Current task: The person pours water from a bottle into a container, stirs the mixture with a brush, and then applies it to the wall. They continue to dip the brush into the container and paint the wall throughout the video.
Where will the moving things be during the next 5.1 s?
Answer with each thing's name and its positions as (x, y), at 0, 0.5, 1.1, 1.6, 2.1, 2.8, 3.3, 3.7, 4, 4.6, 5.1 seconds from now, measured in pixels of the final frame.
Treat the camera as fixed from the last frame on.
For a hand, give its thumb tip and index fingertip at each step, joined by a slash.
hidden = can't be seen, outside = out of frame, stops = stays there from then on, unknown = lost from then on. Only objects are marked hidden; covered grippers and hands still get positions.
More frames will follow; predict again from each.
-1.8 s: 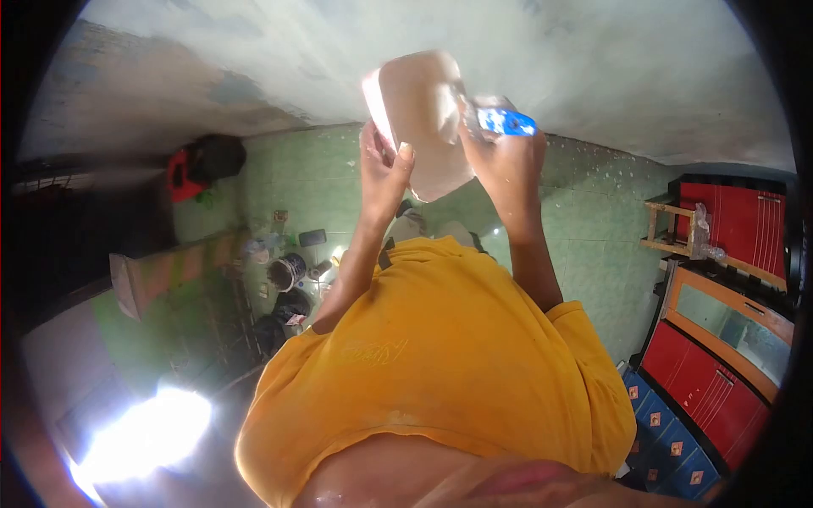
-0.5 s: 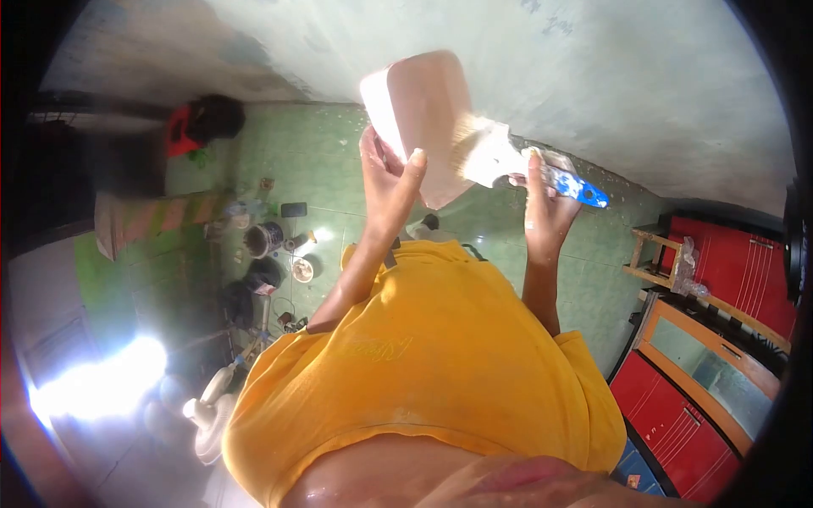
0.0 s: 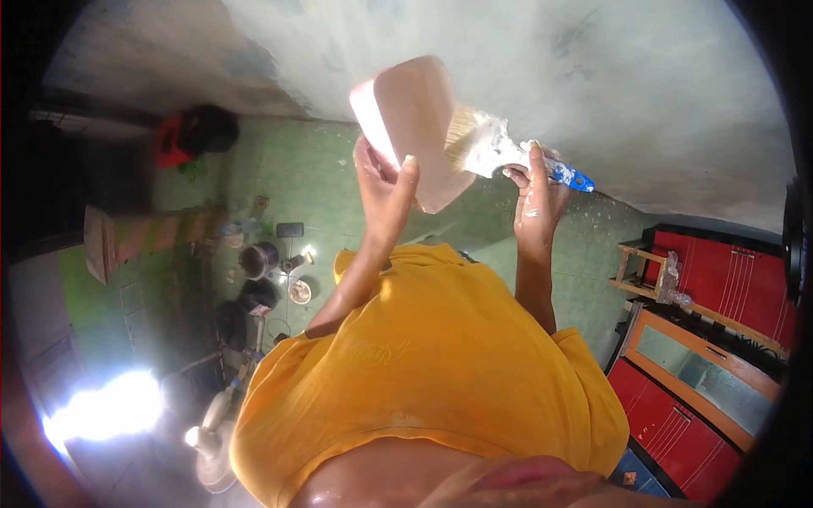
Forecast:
pink plastic paint container: (412, 131) (360, 113) (329, 110) (330, 109) (325, 118) (314, 123) (333, 117) (325, 113) (329, 111) (314, 118) (314, 120)
blue-handled paintbrush: (514, 154) (500, 106) (474, 55) outside (477, 36) (475, 73) (520, 14) (503, 27) outside outside (441, 44)
left hand: (413, 154)/(377, 130) (338, 131)/(330, 113) (306, 128)/(301, 119) (308, 120)/(306, 115) (302, 132)/(299, 124) (292, 137)/(290, 129) (310, 127)/(304, 120) (301, 124)/(299, 118) (310, 127)/(301, 119) (300, 129)/(293, 123) (302, 132)/(292, 129)
right hand: (531, 150)/(530, 147) (521, 116)/(514, 108) (482, 72)/(472, 52) outside (483, 42)/(470, 22) (482, 83)/(476, 69) (522, 24)/(523, 11) (512, 39)/(501, 17) outside outside (445, 54)/(437, 40)

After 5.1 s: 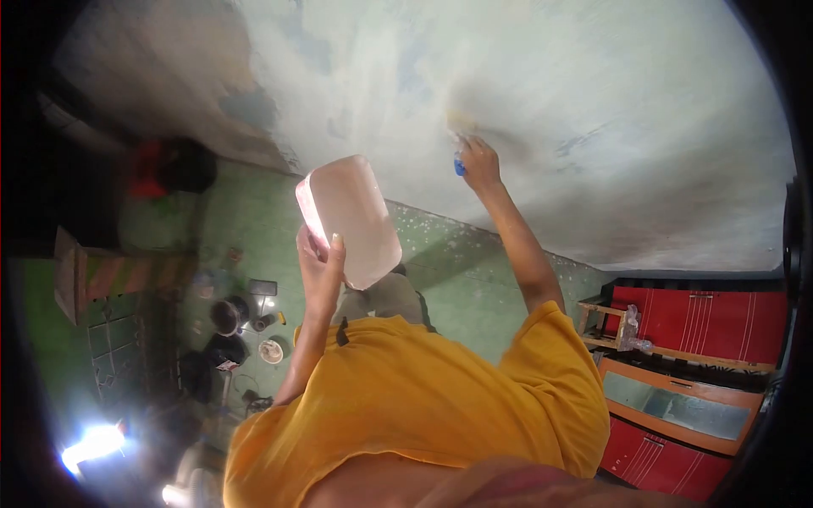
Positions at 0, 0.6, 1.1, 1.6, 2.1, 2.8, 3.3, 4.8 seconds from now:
pink plastic paint container: (348, 220) (350, 223) (349, 222) (349, 223) (353, 224) (349, 223) (349, 222) (303, 193)
blue-handled paintbrush: (461, 141) (508, 89) (535, 75) (456, 131) outside outside (489, 151) (505, 151)
left hand: (339, 236)/(318, 223) (341, 239)/(321, 225) (339, 237)/(319, 224) (333, 235)/(320, 221) (339, 238)/(327, 225) (334, 239)/(321, 223) (334, 239)/(316, 217) (279, 212)/(275, 194)
right hand: (463, 152)/(458, 136) (510, 102)/(509, 78) (533, 82)/(537, 66) (463, 146)/(454, 126) (603, 13)/(601, 4) (580, 12)/outside (473, 147)/(480, 145) (520, 166)/(523, 155)

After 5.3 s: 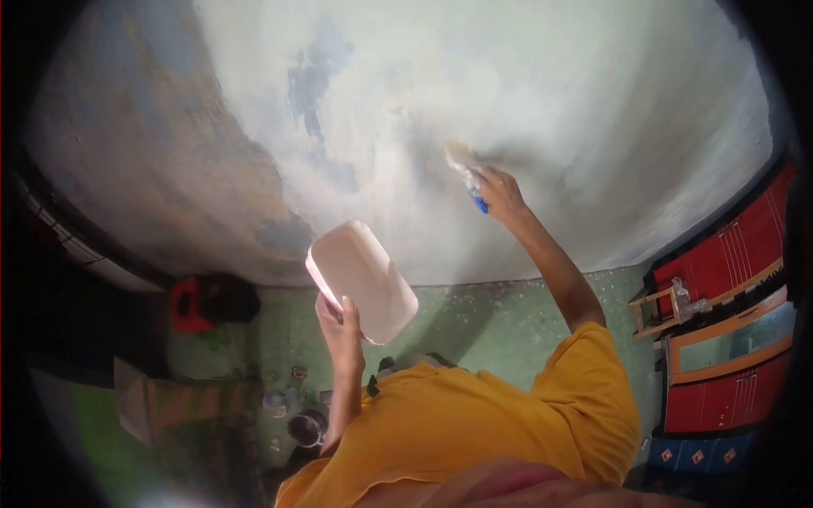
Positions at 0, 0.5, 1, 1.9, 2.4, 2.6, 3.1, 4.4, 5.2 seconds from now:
pink plastic paint container: (362, 279) (369, 285) (370, 294) (367, 300) (352, 301) (347, 290) (328, 270) (342, 284) (343, 279)
blue-handled paintbrush: (469, 175) (527, 38) (509, 70) (498, 14) (447, 106) (476, 6) (404, 182) (427, 268) (427, 118)
left hand: (347, 298)/(329, 286) (355, 303)/(347, 295) (358, 313)/(339, 302) (354, 318)/(345, 312) (341, 316)/(329, 309) (333, 305)/(322, 298) (312, 282)/(310, 276) (331, 300)/(322, 286) (331, 296)/(322, 287)
right hand: (480, 185)/(466, 168) (532, 53)/(525, 38) (514, 84)/(519, 76) (494, 33)/(497, 29) (457, 120)/(437, 101) (483, 11)/outside (405, 192)/(401, 177) (443, 265)/(434, 263) (436, 128)/(417, 107)

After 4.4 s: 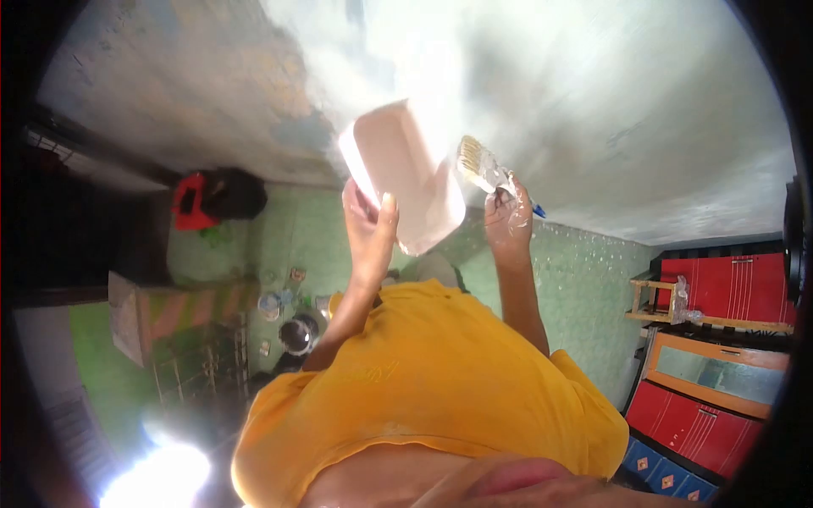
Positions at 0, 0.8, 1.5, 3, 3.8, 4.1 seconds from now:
blue-handled paintbrush: (497, 178) (554, 12) (512, 46) (507, 37) (487, 65) (531, 1)
right hand: (517, 180)/(506, 175) (561, 25)/outside (525, 58)/(505, 33) (514, 49)/(510, 35) (498, 71)/(483, 46) (539, 9)/outside

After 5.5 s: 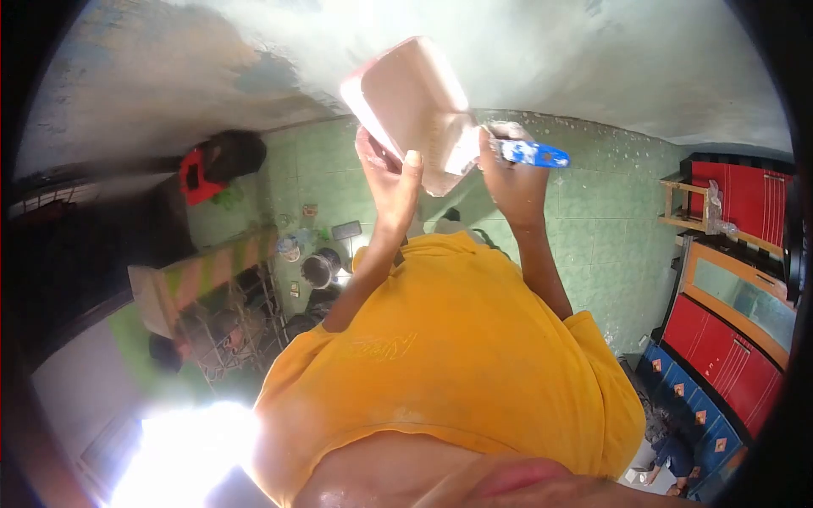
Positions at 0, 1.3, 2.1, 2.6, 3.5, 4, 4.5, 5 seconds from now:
pink plastic paint container: (409, 112) (266, 60) (256, 63) (261, 64) (273, 64) (271, 70) (263, 79) (250, 88)
blue-handled paintbrush: (495, 146) outside outside hidden outside hidden hidden outside
left hand: (417, 146)/(373, 115) (242, 80)/(253, 76) (234, 85)/(242, 79) (237, 84)/(247, 79) (250, 85)/(258, 81) (244, 94)/(255, 86) (240, 99)/(248, 96) (229, 109)/(238, 105)
right hand: (479, 137)/(486, 134) outside outside unknown

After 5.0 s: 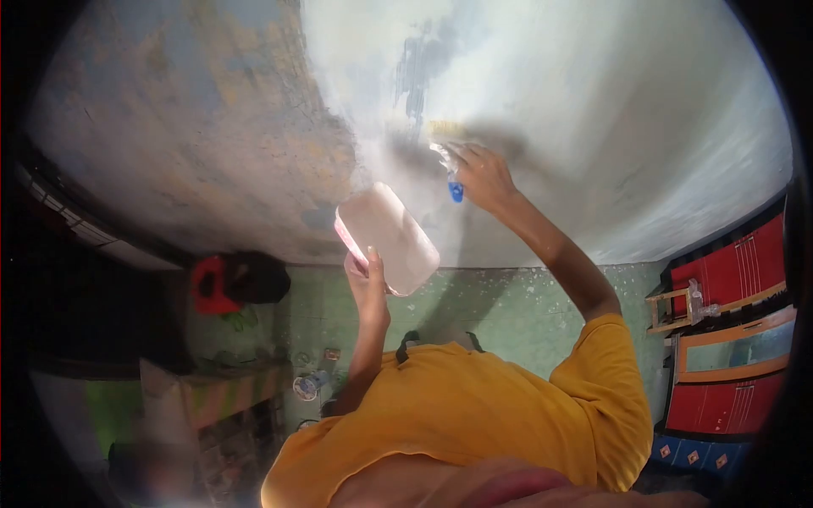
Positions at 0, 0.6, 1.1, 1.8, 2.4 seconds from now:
pink plastic paint container: (387, 237) (382, 246) (378, 252) stops
blue-handled paintbrush: (448, 157) (444, 144) (483, 39) (450, 55) (482, 216)
left hand: (373, 250)/(366, 246) (366, 259)/(361, 255) (364, 265)/(359, 260) (352, 270)/(348, 265) (357, 272)/(346, 258)
right hand: (457, 170)/(444, 148) (455, 154)/(444, 135) (489, 59)/(486, 48) (461, 69)/(453, 48) (469, 215)/(474, 203)

